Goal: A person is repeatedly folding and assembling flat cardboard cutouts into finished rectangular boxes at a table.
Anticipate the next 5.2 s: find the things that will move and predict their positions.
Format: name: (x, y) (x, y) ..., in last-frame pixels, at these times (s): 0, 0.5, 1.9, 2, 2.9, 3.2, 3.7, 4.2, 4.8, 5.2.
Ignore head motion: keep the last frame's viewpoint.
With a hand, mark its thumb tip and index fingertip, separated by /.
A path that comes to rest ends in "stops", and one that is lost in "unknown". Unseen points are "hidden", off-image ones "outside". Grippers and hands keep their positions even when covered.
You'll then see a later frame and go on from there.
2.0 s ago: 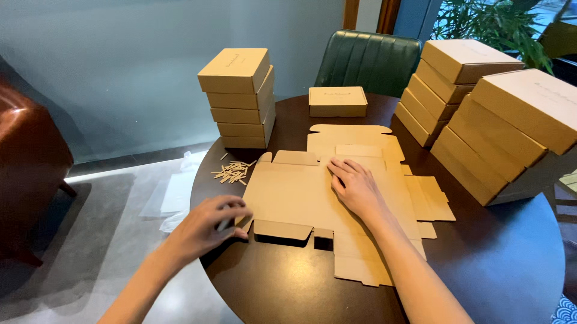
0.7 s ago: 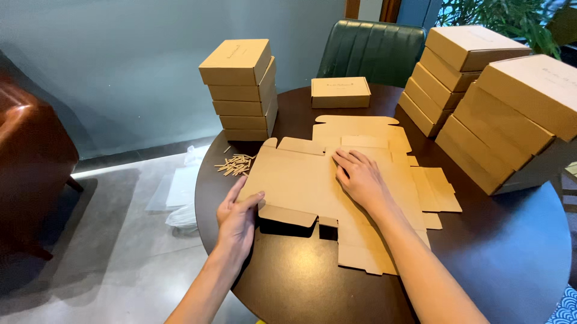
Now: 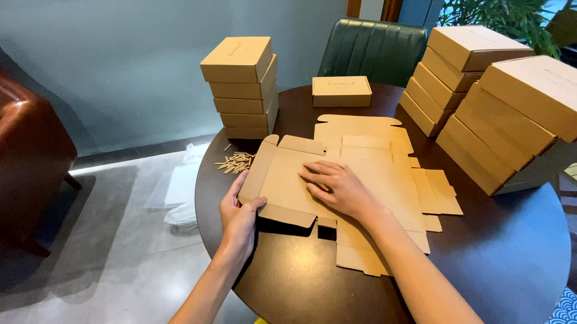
brown cardboard box cutout: (332, 191) (334, 192) (332, 191) (332, 191) (323, 191) (331, 195) (322, 150) (357, 142) (348, 141) (355, 142)
left hand: (268, 202)/(247, 171) (267, 205)/(263, 168) (276, 197)/(261, 167) (276, 199)/(261, 167) (268, 198)/(258, 186) (316, 222)/(297, 181) (273, 136)/(272, 133) (319, 144)/(313, 134) (334, 152)/(327, 159) (333, 155)/(325, 173)
right hand: (308, 184)/(298, 174) (308, 187)/(297, 176) (310, 178)/(313, 183) (308, 178)/(312, 182) (322, 196)/(311, 181) (319, 199)/(310, 185) (356, 167)/(347, 153) (386, 155)/(399, 153) (382, 155)/(400, 145) (380, 153)/(399, 143)

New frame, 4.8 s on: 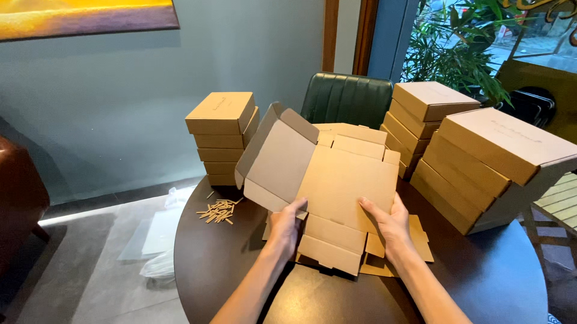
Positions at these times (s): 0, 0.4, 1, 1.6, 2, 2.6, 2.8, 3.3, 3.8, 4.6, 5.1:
brown cardboard box cutout: (326, 184) (333, 184) (358, 195) (344, 187) (335, 200) (350, 204) (340, 203) (342, 209) (340, 209) (333, 208) (333, 209)
left hand: (313, 196)/(306, 203) (311, 199)/(305, 216) (311, 227)/(320, 188) (291, 177)/(310, 182) (313, 183)/(316, 184) (342, 200)/(324, 186) (326, 192)/(321, 191) (336, 205)/(324, 196) (327, 209)/(321, 207) (326, 207)/(321, 204) (332, 203)/(326, 200)
right hand: (357, 198)/(373, 188) (355, 196)/(372, 186) (372, 205)/(382, 198) (373, 192)/(376, 184) (357, 200)/(364, 184) (368, 202)/(370, 191) (371, 200)/(370, 198) (365, 202)/(362, 191) (373, 205)/(375, 195) (358, 184)/(361, 180) (365, 197)/(358, 179)

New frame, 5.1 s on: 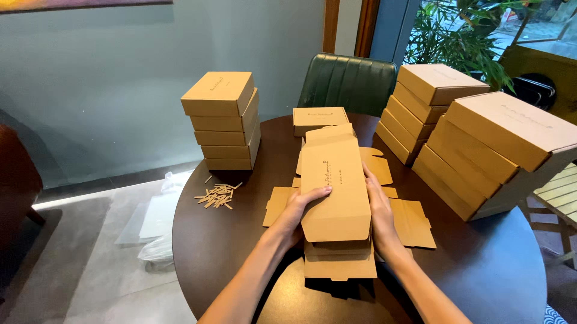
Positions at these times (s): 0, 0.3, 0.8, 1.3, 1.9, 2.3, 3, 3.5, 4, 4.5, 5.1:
brown cardboard box cutout: (335, 193) (335, 192) (334, 198) (335, 198) (338, 199) (338, 198) (337, 195) (335, 195) (336, 196) (341, 194) (355, 182)
left hand: (336, 188)/(328, 185) (328, 180)/(325, 176) (311, 170)/(314, 175) (307, 172)/(313, 174) (308, 168)/(320, 173) (302, 170)/(303, 172) (297, 174)/(294, 162) (296, 172)/(297, 157) (304, 163)/(297, 151) (306, 162)/(301, 157) (338, 206)/(322, 166)
right hand: (369, 182)/(361, 163) (370, 179)/(362, 162) (361, 179)/(355, 169) (357, 179)/(349, 174) (363, 183)/(354, 189) (366, 182)/(358, 184) (364, 179)/(361, 172) (361, 177)/(354, 165) (360, 179)/(353, 173) (370, 181)/(363, 185) (385, 168)/(388, 165)

